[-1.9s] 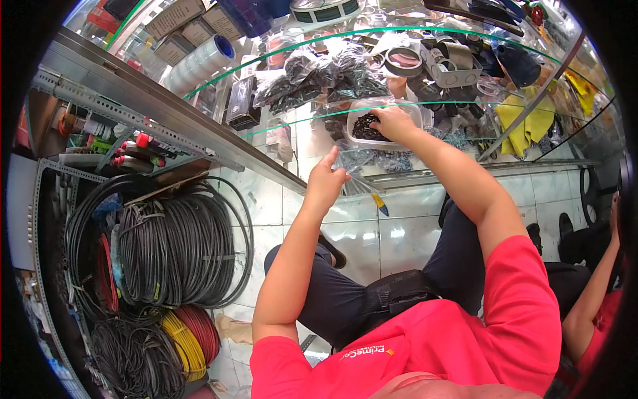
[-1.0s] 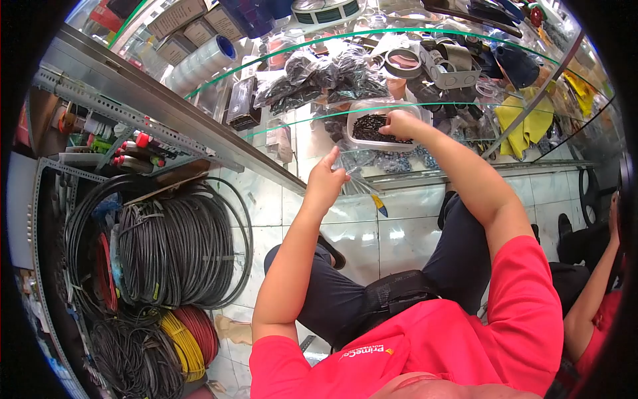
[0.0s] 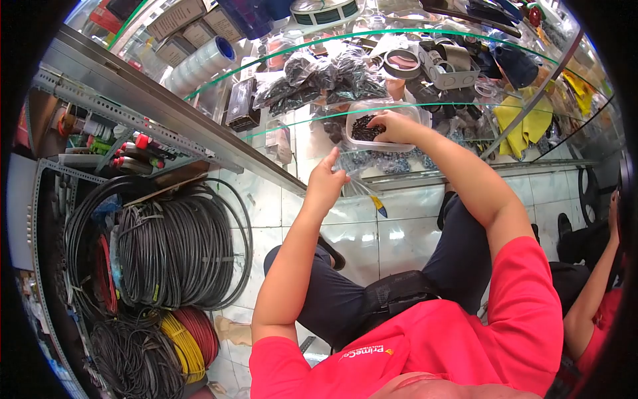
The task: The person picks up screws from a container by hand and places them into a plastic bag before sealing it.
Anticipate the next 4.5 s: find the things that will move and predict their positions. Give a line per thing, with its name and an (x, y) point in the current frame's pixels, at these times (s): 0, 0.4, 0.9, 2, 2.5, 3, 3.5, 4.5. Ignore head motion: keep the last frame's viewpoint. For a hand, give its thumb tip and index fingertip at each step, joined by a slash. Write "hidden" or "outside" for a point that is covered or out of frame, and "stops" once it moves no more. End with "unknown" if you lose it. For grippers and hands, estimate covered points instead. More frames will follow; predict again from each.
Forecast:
right hand: (378, 140)/(372, 128) (373, 142)/(369, 133) (372, 145)/(363, 131) (355, 143)/(346, 141) (375, 136)/(375, 130) (374, 121)/(376, 118) (371, 118)/(373, 116) (381, 137)/(378, 130)

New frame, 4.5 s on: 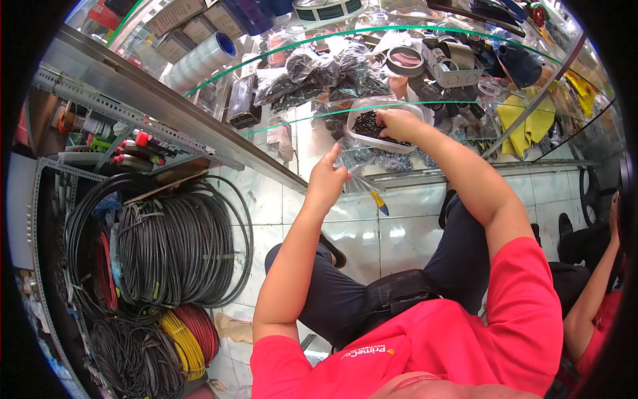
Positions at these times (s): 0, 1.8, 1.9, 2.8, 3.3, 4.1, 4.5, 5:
right hand: (384, 134)/(381, 127) (375, 129)/(372, 123) (375, 125)/(374, 121) (364, 132)/(359, 127) (372, 134)/(366, 123) (368, 135)/(356, 128) (385, 134)/(379, 125) (381, 131)/(379, 127)

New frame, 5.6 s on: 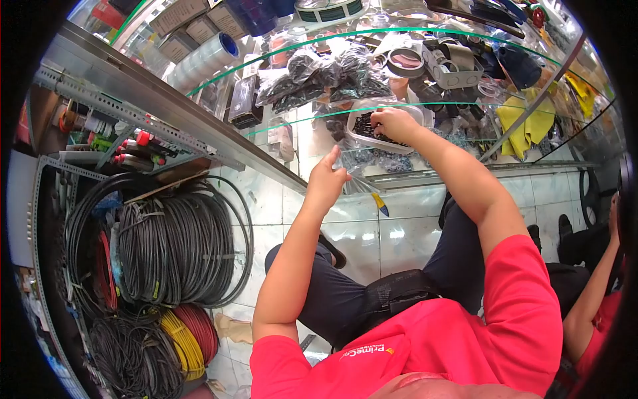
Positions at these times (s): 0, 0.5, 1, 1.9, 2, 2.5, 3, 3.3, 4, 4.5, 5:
clear plastic bag of black screws: (358, 172) (357, 173) (359, 172) (369, 167) (375, 174) (398, 215) (387, 197) (379, 192) (370, 186) (366, 186) (380, 185)
right hand: (377, 134)/(375, 125) (380, 119)/(382, 117) (377, 128)/(379, 130) (394, 145)/(395, 140) (399, 152)/(397, 146) (399, 191)/(399, 191) (392, 180)/(387, 171) (408, 187)/(400, 161) (397, 198)/(403, 189) (401, 193)/(404, 186) (391, 203)/(387, 175)

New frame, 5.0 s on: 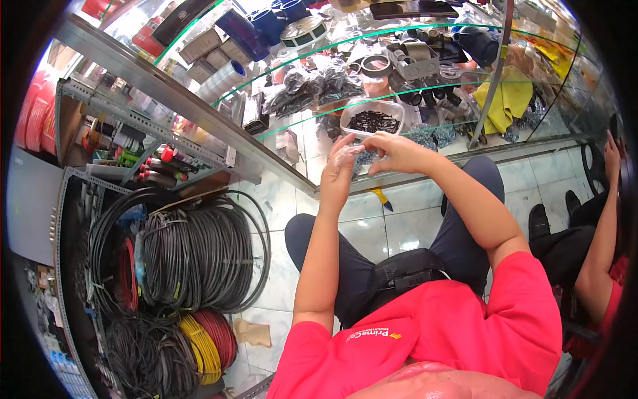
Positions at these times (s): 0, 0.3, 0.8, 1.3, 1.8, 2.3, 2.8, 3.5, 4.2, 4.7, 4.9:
clear plastic bag of black screws: (359, 159) (384, 187) (377, 158) (379, 158) (383, 161) (384, 162) (390, 168) (353, 160) (369, 183) (371, 160) (374, 160)
left hand: (351, 155)/(361, 148) (367, 161)/(377, 155) (351, 162)/(382, 151) (353, 163)/(380, 153) (354, 167)/(378, 157) (361, 170)/(392, 162) (393, 172)/(385, 170) (339, 137)/(351, 138) (354, 158)/(356, 149) (342, 158)/(377, 150) (345, 156)/(372, 147)
right hand: (370, 173)/(366, 152) (367, 177)/(366, 169) (374, 136)/(377, 143) (375, 131)/(373, 134) (384, 131)/(382, 132) (380, 126)/(373, 127) (375, 147)/(375, 147) (365, 173)/(361, 153) (363, 167)/(363, 170) (378, 140)/(377, 141) (393, 137)/(392, 139)

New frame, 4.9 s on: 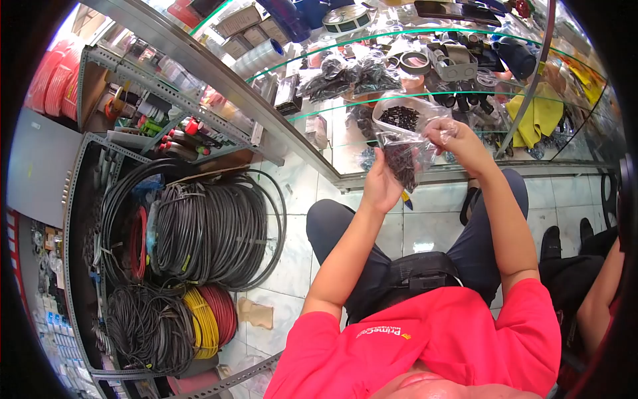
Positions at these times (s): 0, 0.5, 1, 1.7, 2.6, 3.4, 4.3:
clear plastic bag of black screws: (406, 156) (399, 146) (434, 172) (396, 171) (398, 165) (399, 162) (421, 159)
left hand: (377, 147)/(404, 143) (375, 149)/(401, 142) (420, 170)/(412, 145) (378, 149)/(386, 148) (384, 150)/(388, 150) (379, 148)/(382, 148) (353, 143)/(353, 136)
right hand: (428, 136)/(426, 137) (425, 122)/(421, 123) (425, 157)/(422, 155) (402, 159)/(403, 152) (410, 174)/(403, 148) (405, 142)/(398, 140) (412, 137)/(410, 141)

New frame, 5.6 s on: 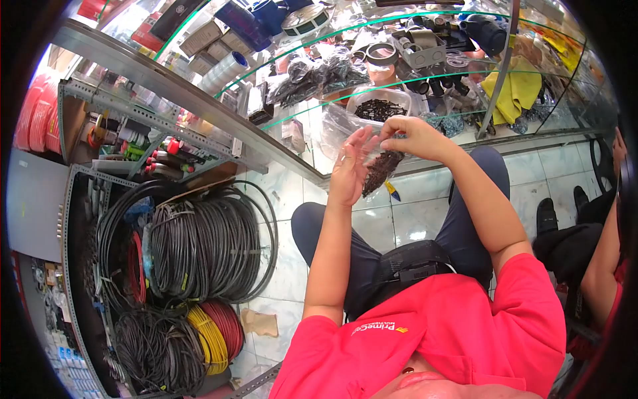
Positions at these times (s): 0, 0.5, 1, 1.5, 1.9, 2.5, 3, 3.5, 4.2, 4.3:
clear plastic bag of black screws: (373, 160) (390, 179) (383, 152) (381, 155) (386, 163) (357, 151) (354, 154) (378, 177) (383, 154) (383, 157)
left hand: (348, 144)/(362, 129) (381, 160)/(384, 138) (349, 158)/(376, 165) (359, 149)/(389, 150) (399, 164)/(386, 146) (323, 145)/(342, 125) (322, 144)/(344, 129) (372, 155)/(382, 140) (354, 156)/(382, 155) (354, 152)/(387, 146)
right hand: (386, 148)/(386, 139) (378, 179)/(383, 170) (373, 141)/(371, 141) (379, 136)/(377, 135) (376, 152)/(378, 148) (384, 127)/(375, 125) (383, 128)/(375, 125) (379, 175)/(373, 153) (375, 133)/(369, 137) (377, 131)/(370, 133)

